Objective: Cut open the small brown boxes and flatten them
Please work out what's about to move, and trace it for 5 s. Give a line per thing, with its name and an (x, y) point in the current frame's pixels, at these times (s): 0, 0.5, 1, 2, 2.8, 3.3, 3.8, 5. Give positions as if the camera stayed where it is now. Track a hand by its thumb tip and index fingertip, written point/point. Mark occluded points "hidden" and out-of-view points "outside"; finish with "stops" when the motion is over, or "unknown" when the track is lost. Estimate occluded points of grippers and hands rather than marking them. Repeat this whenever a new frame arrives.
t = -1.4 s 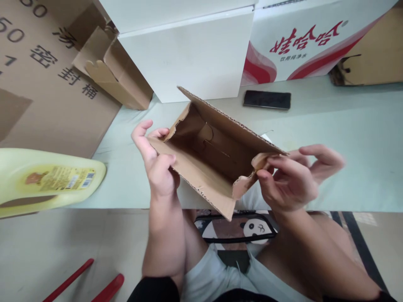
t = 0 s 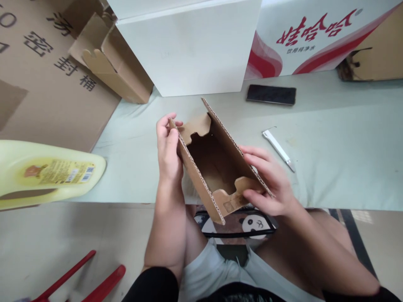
small brown cardboard box: (217, 164) (214, 165) (214, 166) (214, 146) (229, 135) (246, 132) (232, 137) (234, 144)
left hand: (175, 129)/(174, 116) (192, 132)/(181, 114) (200, 134)/(198, 129) unknown
right hand: (245, 194)/(247, 157) (232, 211)/(222, 168) (237, 187)/(221, 171) (261, 168)/(267, 128) (271, 183)/(267, 148) (256, 180)/(240, 165) (237, 181)/(221, 163) (282, 141)/(279, 138)

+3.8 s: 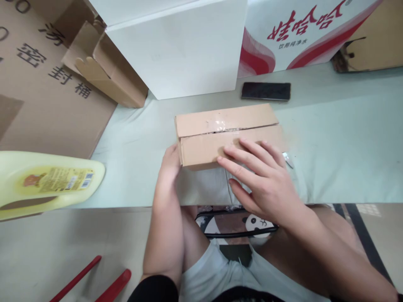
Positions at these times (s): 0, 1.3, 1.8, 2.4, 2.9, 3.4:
small brown cardboard box: (227, 137) (229, 143) (228, 144) (255, 148) (254, 148) (251, 148)
white craft knife: (286, 158) hidden (311, 113) (341, 136) (327, 131) (309, 134)
left hand: (186, 142)/(185, 143) (186, 139)/(182, 136) (187, 140)/(182, 137) (220, 148)/(213, 142) (231, 151)/(215, 141) (230, 152)/(215, 142)
right hand: (233, 180)/(215, 164) (279, 138)/(275, 134) (297, 122)/(300, 118) (319, 141)/(366, 124) (290, 137)/(319, 128) (276, 143)/(309, 134)

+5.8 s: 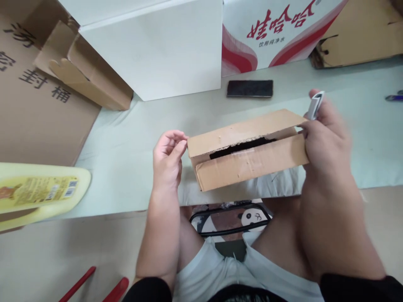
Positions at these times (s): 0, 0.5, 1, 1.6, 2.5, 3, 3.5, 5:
small brown cardboard box: (247, 150) (238, 147) (238, 147) (233, 153) (230, 160) (222, 158) (231, 148) (208, 141)
white craft knife: (314, 107) (299, 112) hidden hidden hidden hidden hidden (293, 152)
left hand: (189, 140)/(182, 137) (184, 138)/(175, 136) (184, 139)/(173, 143) (174, 136)/(174, 150) unknown
right hand: (300, 126)/(308, 92) (288, 129)/(289, 107) (280, 124)/(278, 125) (286, 134)/(261, 143) (289, 145)/(249, 156) (304, 150)/(254, 157) (310, 141)/(297, 133) (242, 149)/(241, 119)

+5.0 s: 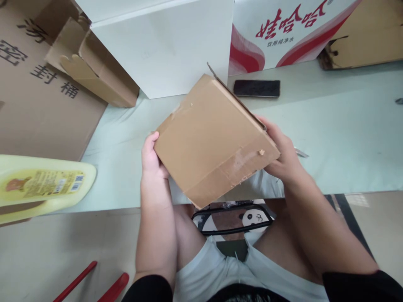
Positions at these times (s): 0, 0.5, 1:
small brown cardboard box: (214, 139) (238, 110) (238, 108)

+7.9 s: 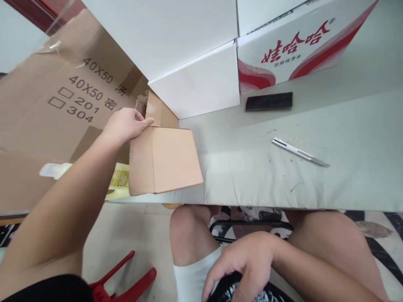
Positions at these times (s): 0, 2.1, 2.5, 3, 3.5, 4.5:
small brown cardboard box: (165, 159) (215, 128) (216, 130) (215, 143) (220, 146) (228, 149)
left hand: (152, 123)/(144, 126) (156, 155)/(155, 158) (183, 151)/(186, 146) (180, 152)/(183, 151) (193, 153)/(175, 134) (192, 152)/(199, 144)
right hand: outside (235, 300)/(212, 285) (248, 153)/(253, 128) (246, 145)/(246, 137) (249, 148)/(253, 124) (254, 142)/(252, 139)

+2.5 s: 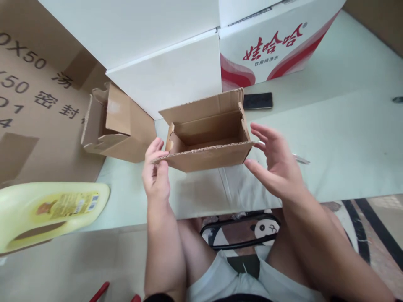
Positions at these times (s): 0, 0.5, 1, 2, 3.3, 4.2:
small brown cardboard box: (207, 134) (206, 149) (212, 153) (219, 155) (220, 131) (214, 156)
left hand: (167, 163)/(169, 155) (163, 164)/(165, 161) (178, 163)/(154, 141) (178, 162)/(185, 151) (195, 159)/(205, 161) (202, 174)/(204, 154)
right hand: (244, 160)/(249, 131) (242, 151)/(241, 142) (244, 153)/(248, 127) (248, 146)/(245, 142) (248, 167)/(247, 133) (239, 176)/(227, 162)

